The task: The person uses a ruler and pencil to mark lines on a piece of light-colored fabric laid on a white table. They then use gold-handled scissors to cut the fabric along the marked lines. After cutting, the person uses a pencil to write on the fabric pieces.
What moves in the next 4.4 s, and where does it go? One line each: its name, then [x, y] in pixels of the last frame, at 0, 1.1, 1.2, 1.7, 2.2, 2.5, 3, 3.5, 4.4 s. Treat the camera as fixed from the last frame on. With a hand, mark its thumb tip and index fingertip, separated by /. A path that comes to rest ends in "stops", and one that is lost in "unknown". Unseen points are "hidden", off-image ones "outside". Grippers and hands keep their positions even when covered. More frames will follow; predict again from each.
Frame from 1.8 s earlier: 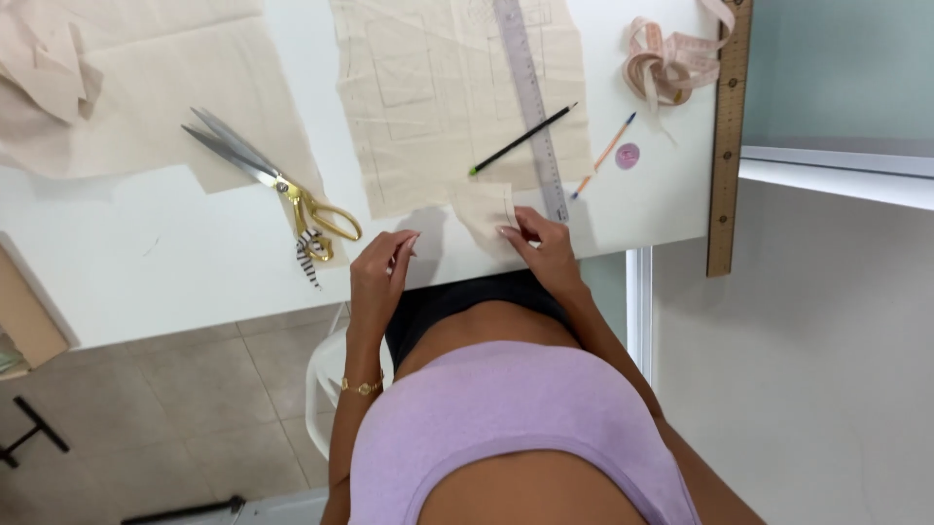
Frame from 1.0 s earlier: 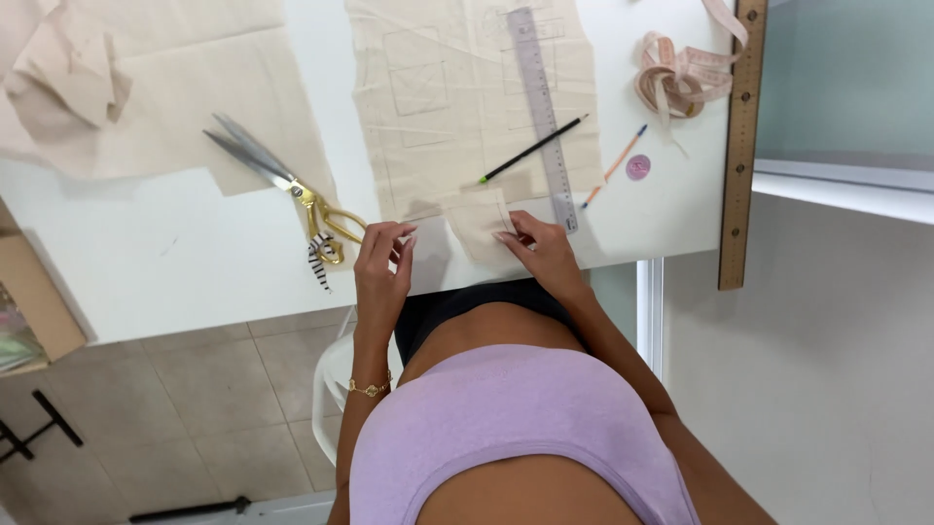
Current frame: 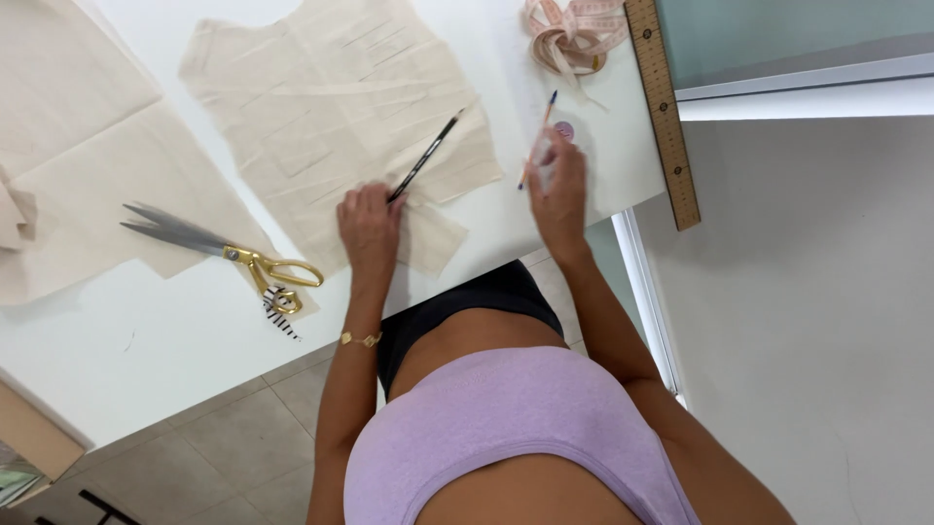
black pencil with green end: [425, 157] [639, 120] [637, 126] [629, 118] [621, 142] [623, 134] [611, 154] [358, 70] [283, 114]
small cream fabric piece: [430, 238] [525, 132] [523, 120] [506, 101] [421, 180] [401, 196] [310, 141] [282, 120] [298, 116]
left hand: [411, 197]/[389, 196] [555, 96]/[560, 75] [530, 69]/[533, 35] [496, 79]/[501, 16] [409, 176]/[403, 144] [390, 178]/[380, 138] [269, 121]/[265, 91] [286, 158]/[283, 140] [269, 154]/[274, 131]
right hand: [528, 162]/[548, 130] [634, 136]/[647, 122] [634, 136]/[648, 125] [616, 123]/[636, 98] [563, 147]/[560, 133] [627, 160]/[646, 139] [629, 145]/[618, 104] [391, 48]/[344, 69] [271, 117]/[278, 116]

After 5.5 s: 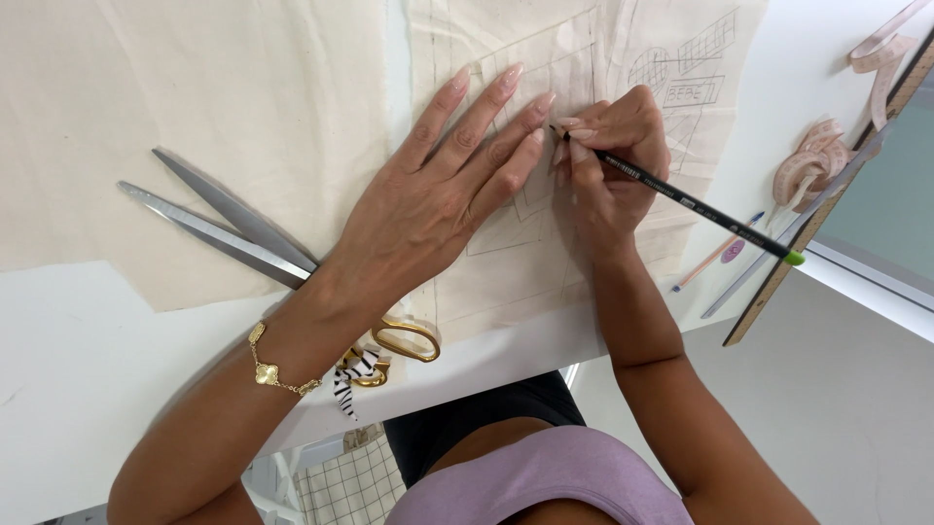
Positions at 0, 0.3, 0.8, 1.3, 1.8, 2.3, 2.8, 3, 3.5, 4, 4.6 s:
black pencil with green end: [677, 195] [665, 209] [673, 204] [663, 216] [740, 167] [744, 175] [712, 177] [694, 230] [633, 90] outside [632, 58]
small cream fabric piece: [547, 117] [547, 117] [547, 117] [547, 117] [547, 117] [547, 117] [547, 117] [547, 117] outside outside hidden
left hand: [491, 173]/[543, 128] [483, 168]/[545, 124] [492, 179]/[535, 157] [483, 166]/[521, 163] [494, 165]/[536, 159] [501, 190]/[545, 168] [533, 320]/[545, 313] [528, 334]/[530, 332] [550, 353]/[560, 343] stops
right hand: [577, 129]/[581, 149] [569, 132]/[574, 152] [580, 135]/[581, 152] [567, 149]/[571, 164] [664, 139]/[670, 147] [624, 143]/[639, 146] [632, 112]/[617, 98] [711, 118]/[692, 108] [633, 13]/outside outside outside

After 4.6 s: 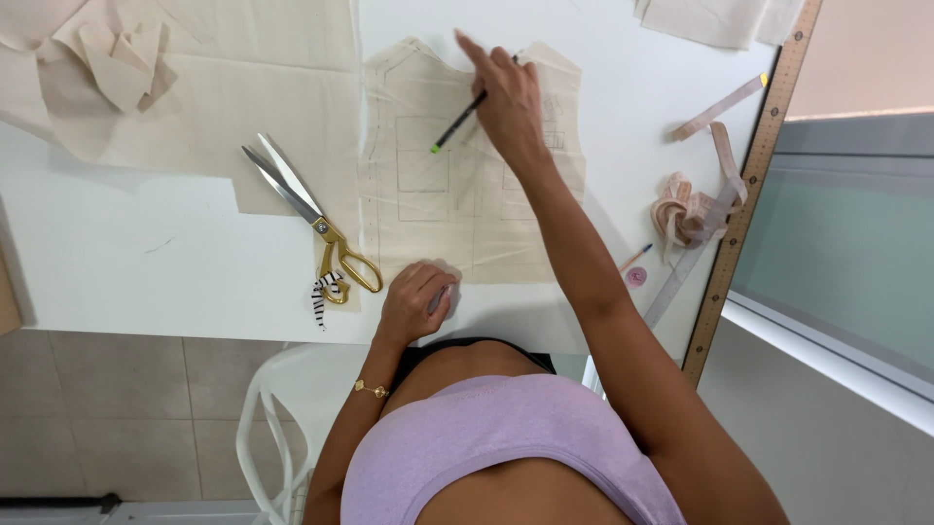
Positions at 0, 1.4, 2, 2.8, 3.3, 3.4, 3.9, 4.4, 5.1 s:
black pencil with green end: [474, 105] [544, 310] [547, 295] [546, 116] [564, 99] [563, 98] [572, 105] stops
left hand: [447, 286]/[454, 281] [446, 288]/[458, 285] [448, 288]/[460, 287] [491, 63]/[526, 39] [497, 96]/[531, 34] [499, 92]/[528, 29] [506, 78]/[525, 21] [498, 53]/[516, 31] [493, 70]/[485, 84]
right hand: [486, 69]/[463, 35] [535, 273]/[537, 247] [528, 259]/[531, 247] [510, 76]/[509, 76] [518, 78]/[515, 85] [517, 75]/[515, 85] [524, 79]/[525, 85] [524, 69]/[531, 80] [520, 76]/[525, 86]

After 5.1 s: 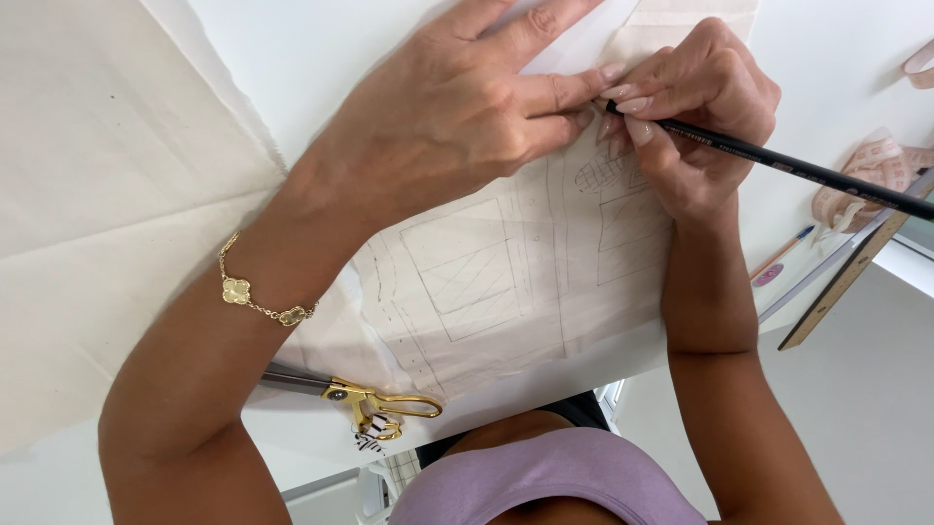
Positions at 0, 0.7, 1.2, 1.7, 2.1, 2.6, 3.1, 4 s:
left hand: [572, 98]/[553, 123] [565, 91]/[559, 123] [560, 91]/[565, 119] [563, 88]/[568, 113] [552, 84]/[514, 145] [553, 90]/[518, 140] [545, 95]/[503, 144] [553, 103]/[507, 152]
right hand: [632, 94]/[644, 111] [637, 84]/[651, 105] [642, 84]/[659, 105] [646, 78]/[657, 106] [650, 82]/[665, 100] [663, 70]/[675, 88] [659, 71]/[682, 88] [666, 68]/[695, 89]

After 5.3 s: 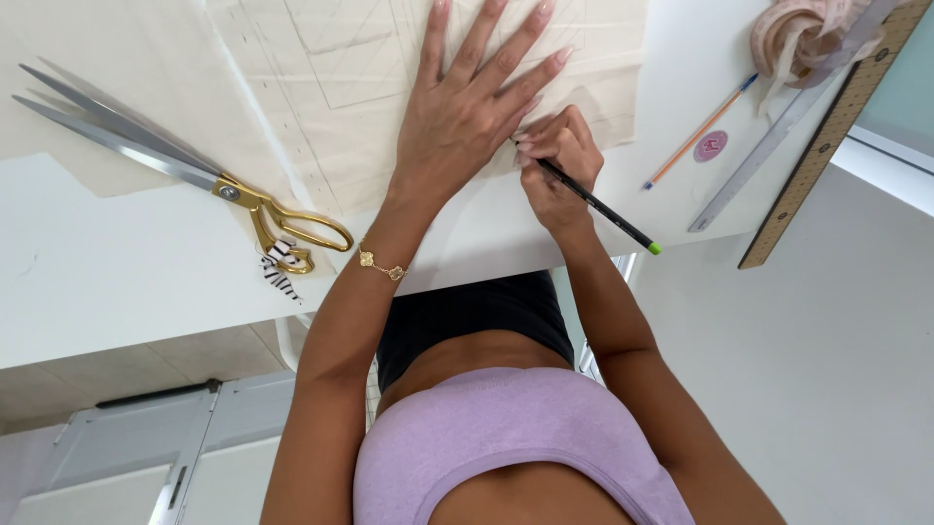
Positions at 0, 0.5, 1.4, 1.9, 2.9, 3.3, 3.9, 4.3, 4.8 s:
black pencil with green end: [587, 195] [591, 194] [641, 172] [655, 136] [648, 106] [604, 130] [650, 107] [660, 107] [650, 136]
cream bodice-shaped fabric with pencil markings: [445, 51] [445, 51] outside outside outside outside outside outside outside
left hand: [546, 82]/[569, 43] [548, 89]/[568, 46] [359, 179]/[341, 160] [340, 157]/[334, 161] [325, 145]/[313, 138] [303, 132]/[278, 113] [312, 98]/[292, 82] [313, 84]/[293, 63] [290, 89]/[294, 78]
right hand: [540, 157]/[530, 156] [542, 155]/[534, 158] [614, 117]/[619, 131] [619, 95]/[632, 93] [631, 71]/[647, 72] [609, 107]/[627, 93] [616, 85]/[655, 72] [613, 81]/[660, 72] [608, 99]/[656, 103]

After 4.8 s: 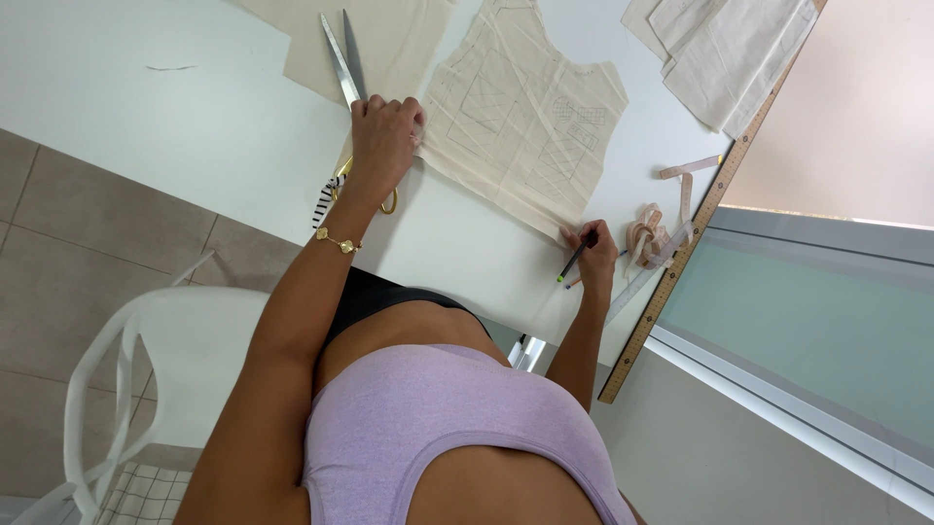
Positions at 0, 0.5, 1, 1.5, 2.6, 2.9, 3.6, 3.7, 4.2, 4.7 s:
black pencil with green end: [576, 255] [576, 256] [602, 276] [596, 287] [539, 273] stops
cream bodice-shaped fabric with pencil markings: [525, 117] [525, 118] [546, 158] stops
left hand: [403, 133]/[417, 127] [407, 134]/[416, 127] [457, 182]/[464, 163] [485, 275]/[498, 269] [498, 229]/[525, 221] [498, 229]/[525, 222] [519, 203]/[557, 199] [529, 214]/[556, 199] stops
right hand: [562, 227]/[583, 239] [563, 227]/[583, 239] [597, 236]/[598, 236] [591, 253]/[573, 239] [527, 233]/[530, 235] stops

